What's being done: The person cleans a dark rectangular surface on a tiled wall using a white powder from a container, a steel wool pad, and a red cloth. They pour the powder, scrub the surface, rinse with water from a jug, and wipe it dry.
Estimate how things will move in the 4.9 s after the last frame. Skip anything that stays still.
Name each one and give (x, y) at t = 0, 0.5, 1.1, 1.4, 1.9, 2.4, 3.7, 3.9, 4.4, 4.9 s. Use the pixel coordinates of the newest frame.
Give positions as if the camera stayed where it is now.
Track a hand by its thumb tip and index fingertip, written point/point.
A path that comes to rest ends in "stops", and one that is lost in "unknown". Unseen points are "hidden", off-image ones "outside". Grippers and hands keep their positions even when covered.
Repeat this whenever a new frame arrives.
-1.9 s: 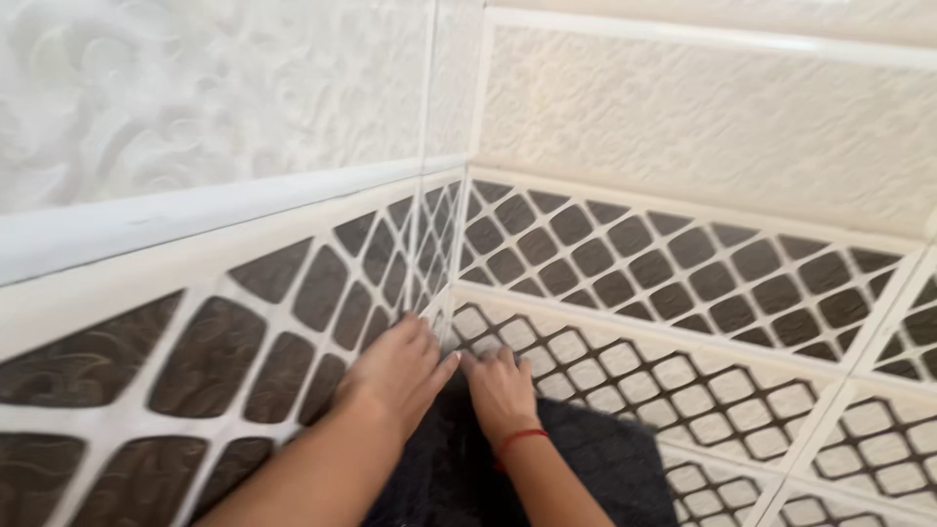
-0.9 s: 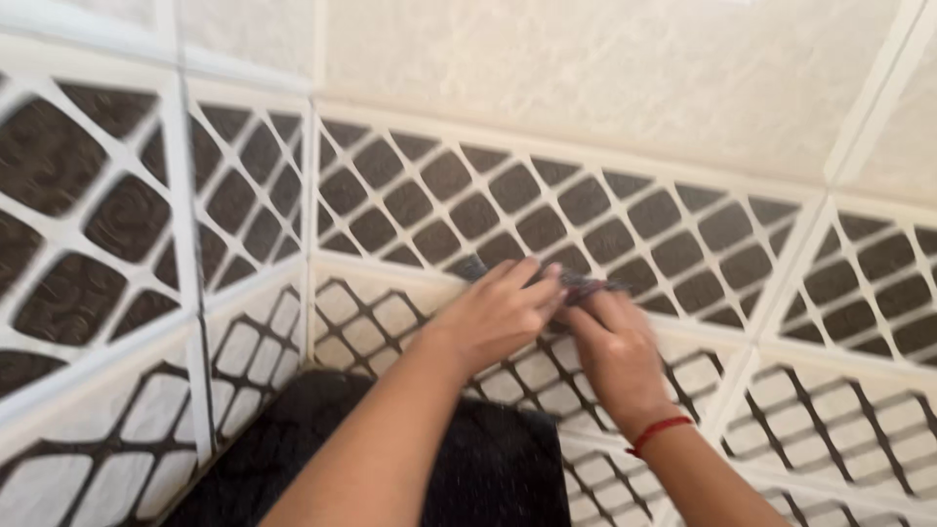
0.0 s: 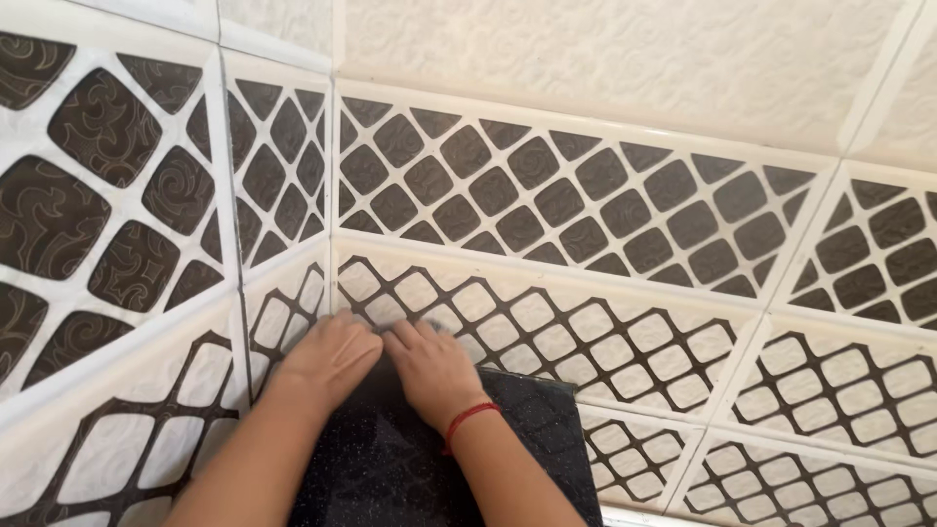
grey steel wool pad: (387, 331) (403, 430) (454, 511) outside outside hidden hidden hidden hidden hidden
left hand: (359, 343)/(359, 344) (378, 442)/(405, 423) outside outside outside unknown
right hand: (405, 355)/(389, 331) (446, 463)/(422, 436) outside outside outside unknown

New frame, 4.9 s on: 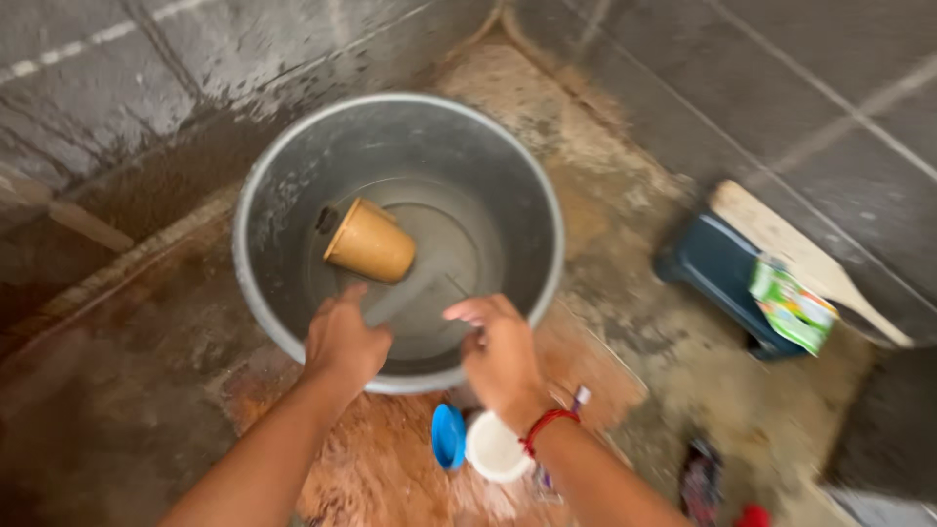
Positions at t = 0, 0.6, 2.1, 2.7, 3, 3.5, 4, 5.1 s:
tan plastic jug: (370, 242) (370, 242) (379, 245) (284, 147) outside hidden hidden hidden
left hand: (390, 324)/(361, 277) (385, 286)/(328, 218) (409, 266)/(391, 260) (329, 214)/(293, 195) (175, 65)/(124, 26) unknown
right hand: (477, 339)/(451, 314) (399, 276)/(401, 241) (437, 234)/(437, 250) (438, 142)/(430, 121) outside/(348, 1) unknown

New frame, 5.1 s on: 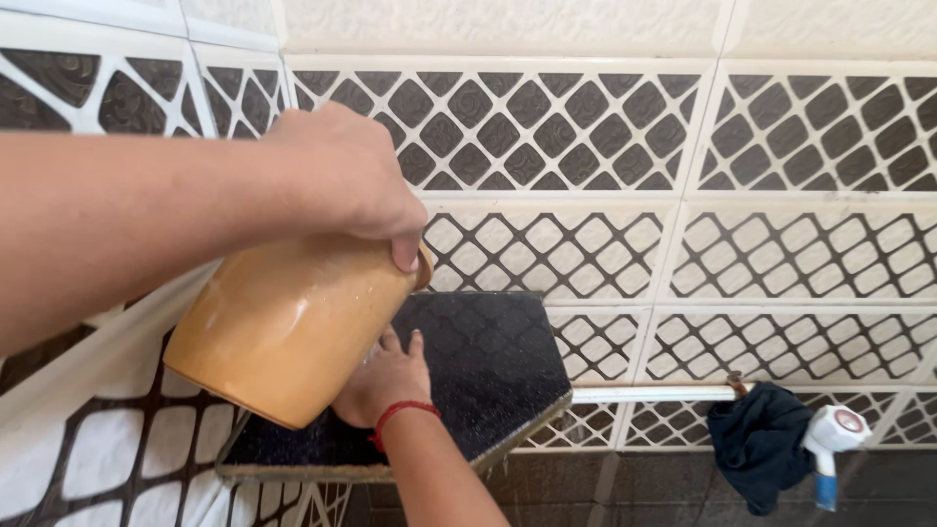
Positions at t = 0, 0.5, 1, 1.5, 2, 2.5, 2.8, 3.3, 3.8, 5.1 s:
tan plastic jug: (300, 322) (381, 303) (484, 264) (568, 192) (486, 192) (432, 246) (419, 250) (374, 275) (389, 330) (527, 301)
left hand: (398, 263)/(362, 209) (456, 274)/(429, 225) (547, 196)/(478, 197) (523, 86)/(491, 129) (469, 114)/(442, 144) (368, 184)/(343, 211) (348, 182)/(325, 213) (304, 225)/(283, 267) (378, 283)/(331, 289) (403, 324)/(411, 323)
right hand: (329, 373)/(348, 328) (368, 335)/(384, 305) (479, 312)/(524, 299) (460, 284)/(512, 235) (455, 290)/(436, 260) (416, 330)/(405, 309) (365, 317)/(362, 302) (327, 380)/(325, 355) (458, 242)/(460, 177) (510, 262)/(470, 258)

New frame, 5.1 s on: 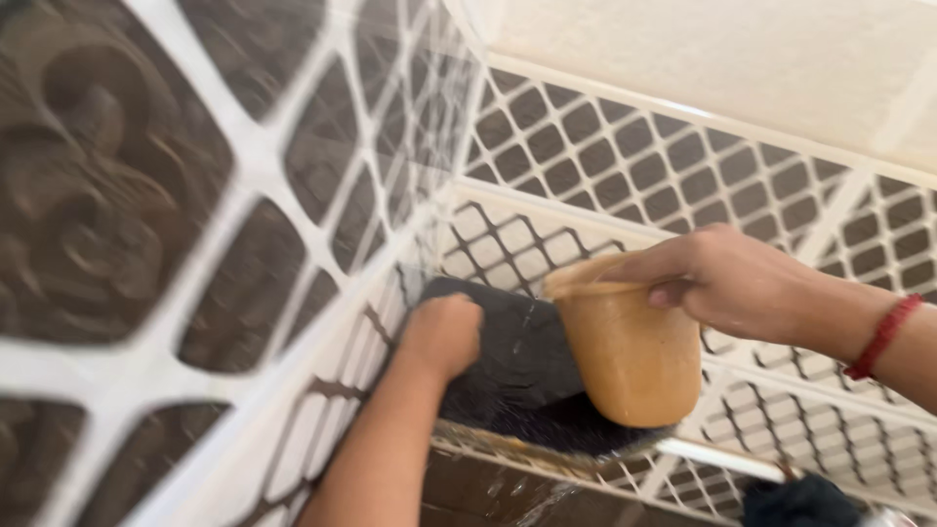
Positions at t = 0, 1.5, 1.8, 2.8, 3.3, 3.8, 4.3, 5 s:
tan plastic jug: (630, 340) outside outside outside stops
left hand: (471, 325)/(471, 326) outside outside outside outside outside outside outside
right hand: (654, 294)/(601, 277) outside outside outside outside outside unknown

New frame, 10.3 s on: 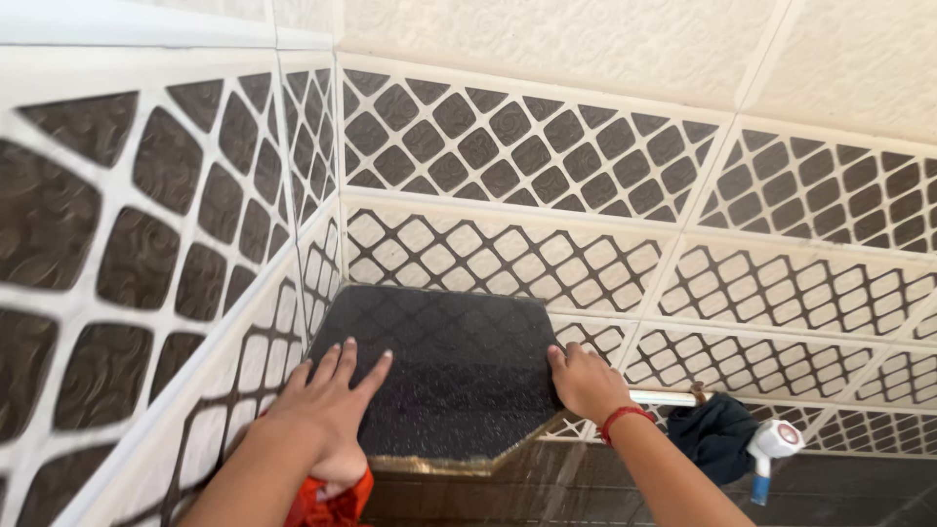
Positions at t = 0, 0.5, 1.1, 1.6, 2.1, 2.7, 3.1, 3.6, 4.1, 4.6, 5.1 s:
red cloth: (331, 498) (297, 363) (476, 434) (466, 405) (457, 395) (502, 359) (500, 351) (539, 404) (496, 408) (434, 403) (432, 367)
left hand: (319, 488)/(387, 355) (444, 324)/(432, 249) (432, 419)/(420, 369) (425, 374)/(418, 345) (420, 365)/(408, 343) (489, 338)/(472, 317) (492, 336)/(487, 322) (514, 384)/(513, 370) (455, 392)/(459, 390) (383, 378)/(379, 356) (372, 323)/(368, 327)
right hand: (555, 350)/(569, 362) (541, 339)/(545, 308) (445, 425)/(446, 362) (443, 380)/(437, 339) (431, 365)/(423, 338) (489, 340)/(485, 317) (498, 339)/(501, 315) (524, 387)/(529, 379) (458, 397)/(464, 372) (377, 394)/(390, 352) (373, 345)/(382, 311)

